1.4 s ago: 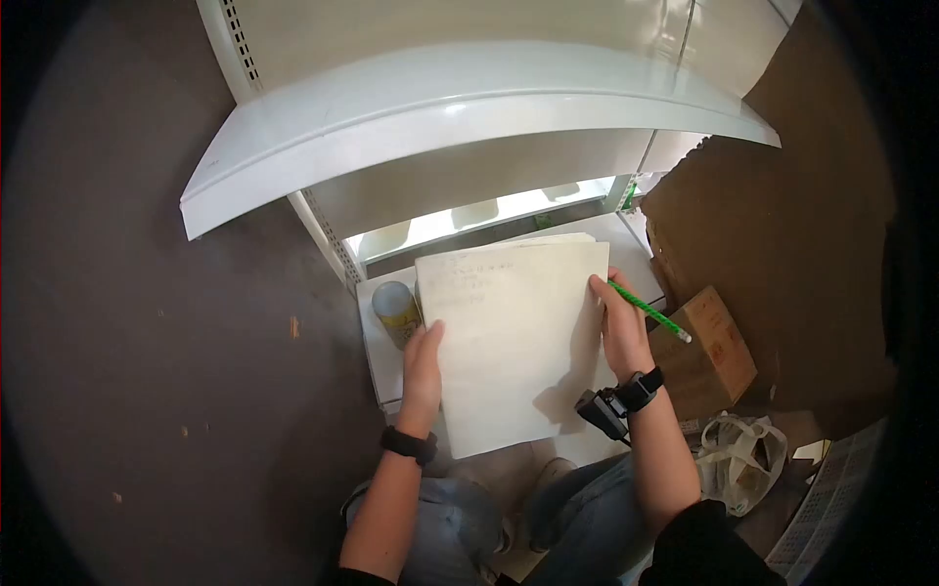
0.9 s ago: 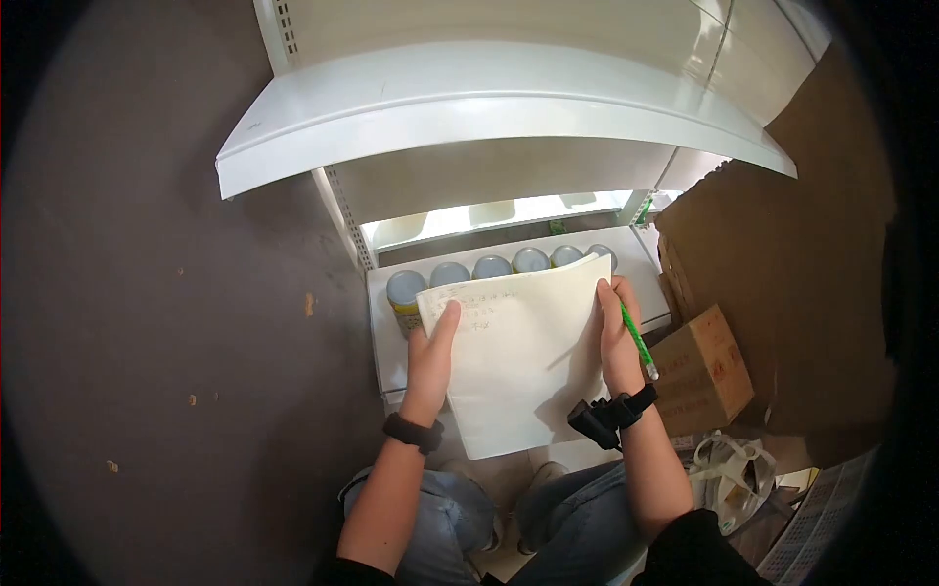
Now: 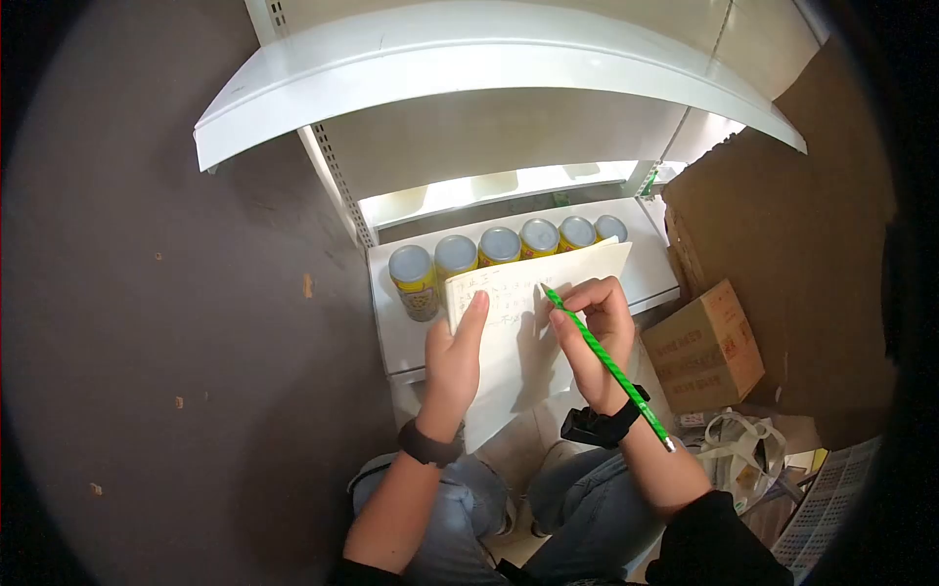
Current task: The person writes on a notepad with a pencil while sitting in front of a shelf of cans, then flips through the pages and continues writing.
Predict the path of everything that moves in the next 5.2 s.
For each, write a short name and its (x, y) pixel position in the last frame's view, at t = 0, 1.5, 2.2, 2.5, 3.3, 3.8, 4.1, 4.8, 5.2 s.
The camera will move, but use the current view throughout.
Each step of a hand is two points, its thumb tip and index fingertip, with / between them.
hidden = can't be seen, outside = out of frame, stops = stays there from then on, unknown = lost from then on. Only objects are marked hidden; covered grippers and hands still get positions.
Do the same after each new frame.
green striped pencil: (606, 363) (598, 368) (592, 381) (594, 383) (590, 358) (589, 358) (586, 358) (591, 358) (599, 354)
left hand: (480, 294)/(496, 295) (502, 306)/(509, 309) (505, 314)/(508, 311) (507, 313)/(508, 314) (477, 294)/(484, 298) (486, 300)/(492, 305) stops
right hand: (557, 318)/(572, 307) (545, 324)/(560, 323) (544, 329)/(561, 330) (544, 331)/(563, 333) (551, 317)/(562, 304) (543, 325)/(553, 314) (543, 321)/(553, 315) (545, 321)/(557, 311) (554, 313)/(565, 308)

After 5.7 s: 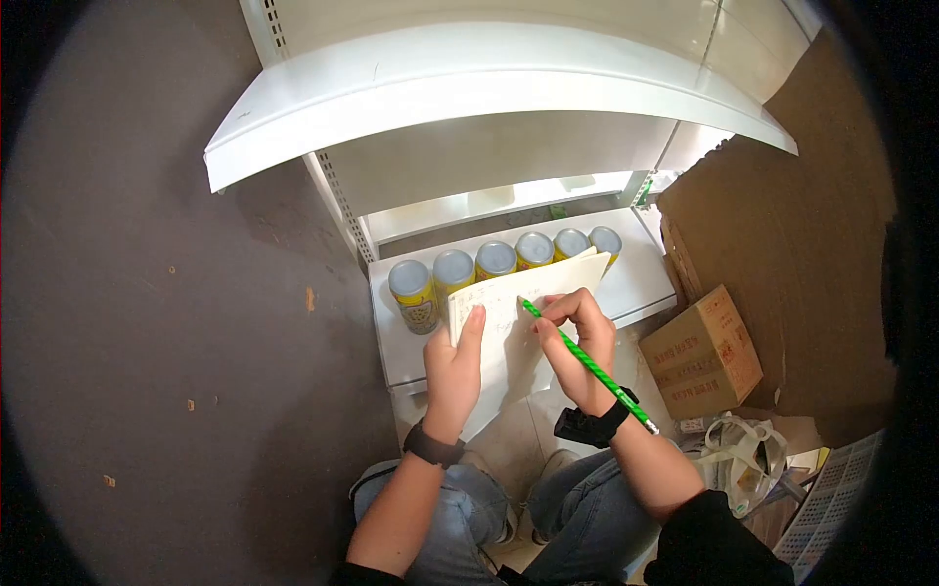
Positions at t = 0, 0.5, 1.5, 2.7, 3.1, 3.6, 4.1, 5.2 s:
green striped pencil: (587, 362) (594, 356) (582, 357) (585, 357) (589, 355) (591, 357) (584, 372) (552, 383)
left hand: (475, 309)/(484, 313) (473, 308)/(483, 312) (479, 311)/(488, 315) (476, 309)/(485, 315) (478, 311)/(487, 314) (476, 309)/(485, 315) (456, 301)/(487, 309) (456, 305)/(488, 311)
right hand: (542, 324)/(555, 320) (549, 318)/(561, 314) (543, 318)/(551, 316) (540, 318)/(551, 315) (545, 317)/(556, 313) (547, 317)/(556, 317) (535, 338)/(542, 334) (508, 353)/(515, 343)

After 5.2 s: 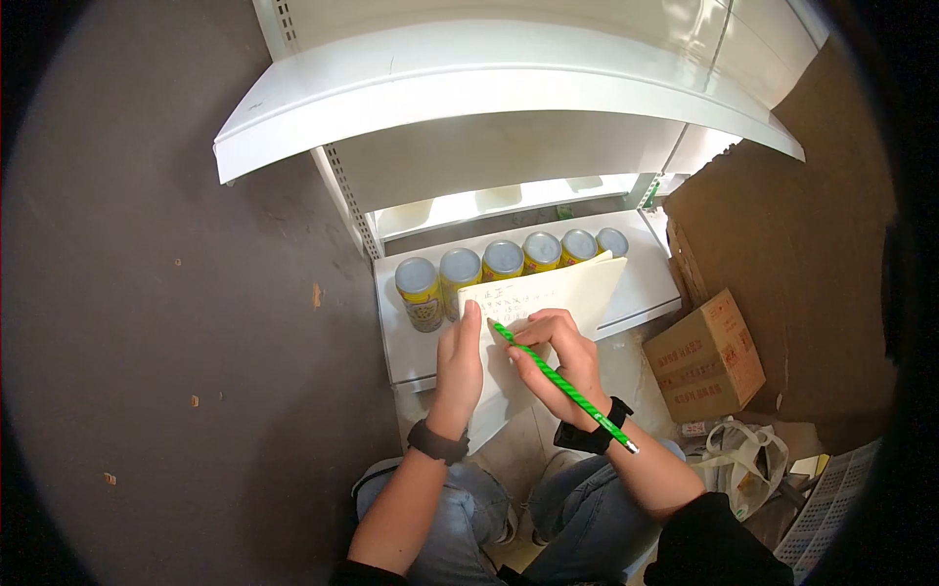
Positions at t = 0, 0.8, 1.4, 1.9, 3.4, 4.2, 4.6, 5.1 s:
green striped pencil: (562, 384) (571, 378) (567, 375) (563, 382) (577, 367) (576, 372) (550, 385) (557, 383)
left hand: (466, 303)/(498, 310) (459, 300)/(491, 301) (468, 301)/(501, 310) (457, 299)/(491, 302) (453, 297)/(488, 299) stops
right hand: (518, 352)/(526, 342) (527, 346)/(536, 336) (526, 339)/(535, 330) (519, 346)/(527, 339) (533, 332)/(544, 327) (529, 336)/(540, 330) (505, 357)/(512, 343) (513, 348)/(520, 340)

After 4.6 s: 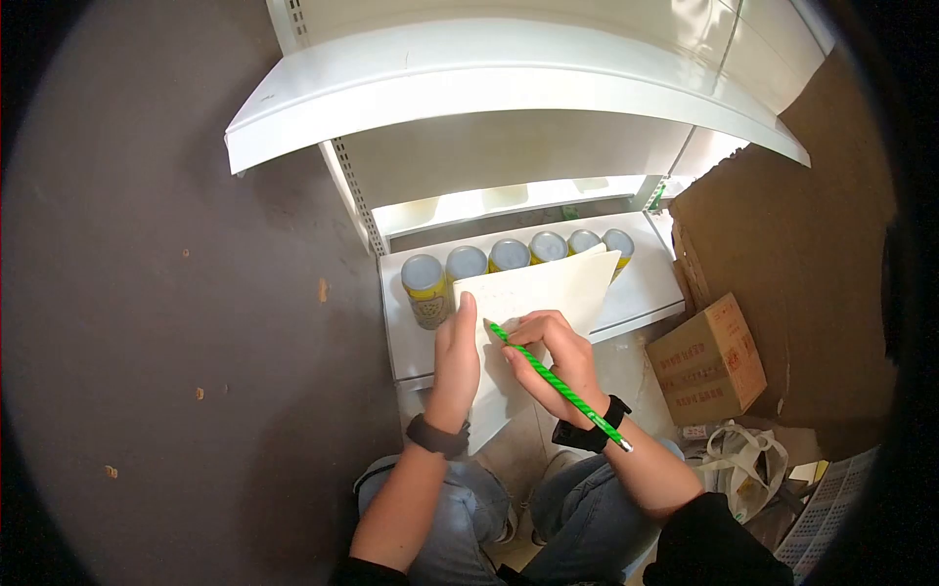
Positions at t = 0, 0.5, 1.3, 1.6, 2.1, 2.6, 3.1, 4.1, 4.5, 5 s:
green striped pencil: (558, 384) (564, 382) (571, 375) (584, 361) (593, 374) (591, 376) (596, 373) (599, 373) (617, 350) (640, 298)
left hand: (461, 295)/(494, 295) (459, 294)/(492, 295) (454, 292)/(488, 293) (449, 292)/(480, 288) (450, 292)/(483, 287) (449, 292)/(481, 287) (448, 291)/(482, 286) (449, 292)/(484, 287) (438, 284)/(471, 282) (429, 277)/(458, 277)
right hand: (514, 355)/(521, 341) (521, 346)/(529, 338) (530, 336)/(540, 331) (542, 325)/(553, 312) (539, 327)/(554, 324) (535, 332)/(551, 326) (539, 328)/(555, 324) (544, 325)/(559, 325) (585, 282)/(586, 272) (583, 273)/(574, 263)

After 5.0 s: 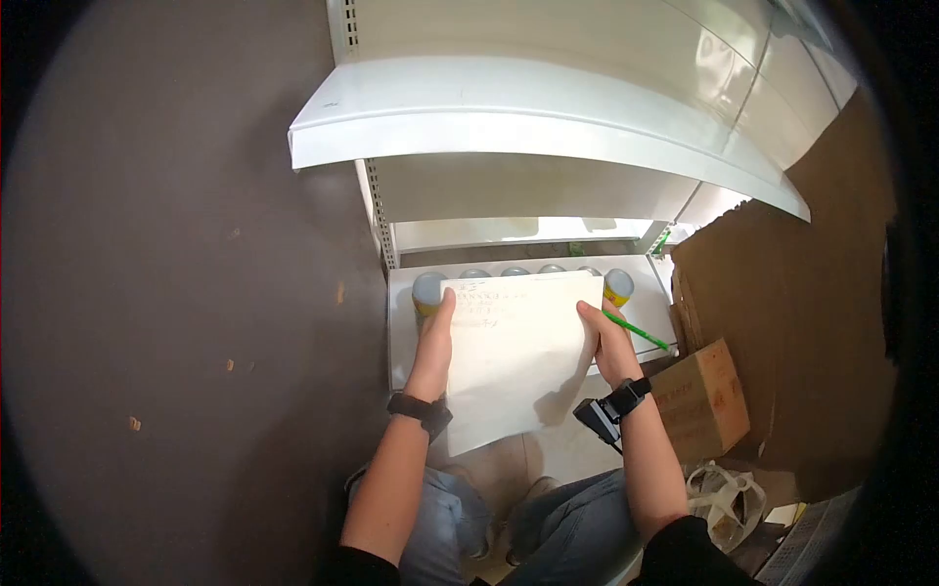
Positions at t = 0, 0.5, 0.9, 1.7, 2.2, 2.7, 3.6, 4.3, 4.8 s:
green striped pencil: (637, 331) (622, 346) (615, 347) stops
left hand: (448, 292)/(472, 295) (455, 291)/(476, 298) (449, 295)/(478, 299) (443, 294)/(473, 299) (450, 298)/(474, 298) (460, 309)/(475, 304) (446, 295)/(474, 296) (456, 307)/(473, 301) (453, 300)/(477, 299)

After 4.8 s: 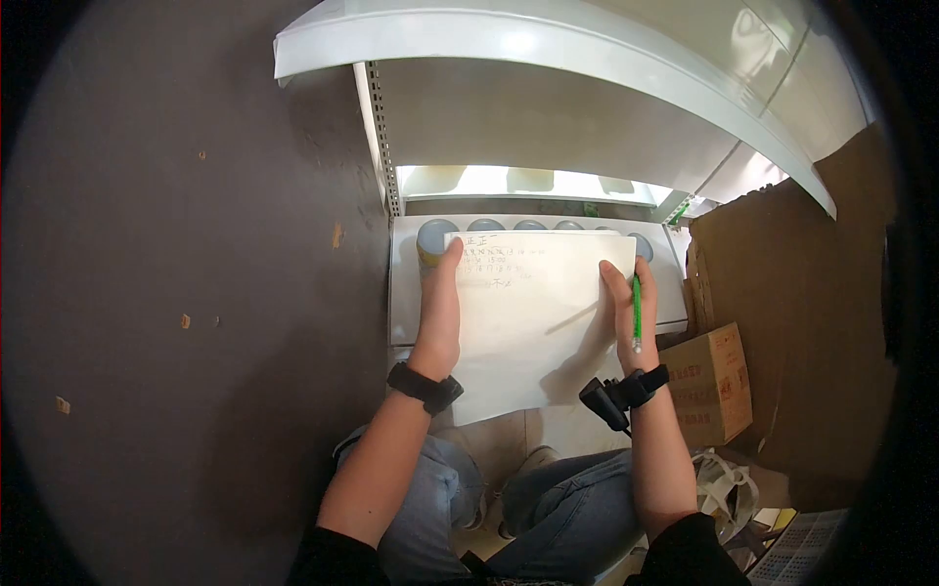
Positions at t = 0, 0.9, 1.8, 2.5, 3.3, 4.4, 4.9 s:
white paper notepad: (536, 321) (573, 323) (571, 330) (570, 332) stops
green striped pencil: (638, 311) (651, 365) (606, 370) (621, 347) (622, 344) (631, 344) (631, 341)
left hand: (459, 244)/(486, 245) (534, 290)/(543, 287) (527, 302)/(542, 293) (531, 300)/(545, 290) stops
right hand: (608, 265)/(611, 260) (627, 282)/(611, 248) (557, 312)/(572, 316) (568, 294)/(577, 292) (555, 301)/(567, 310) (566, 296)/(581, 307) (565, 296)/(578, 307)

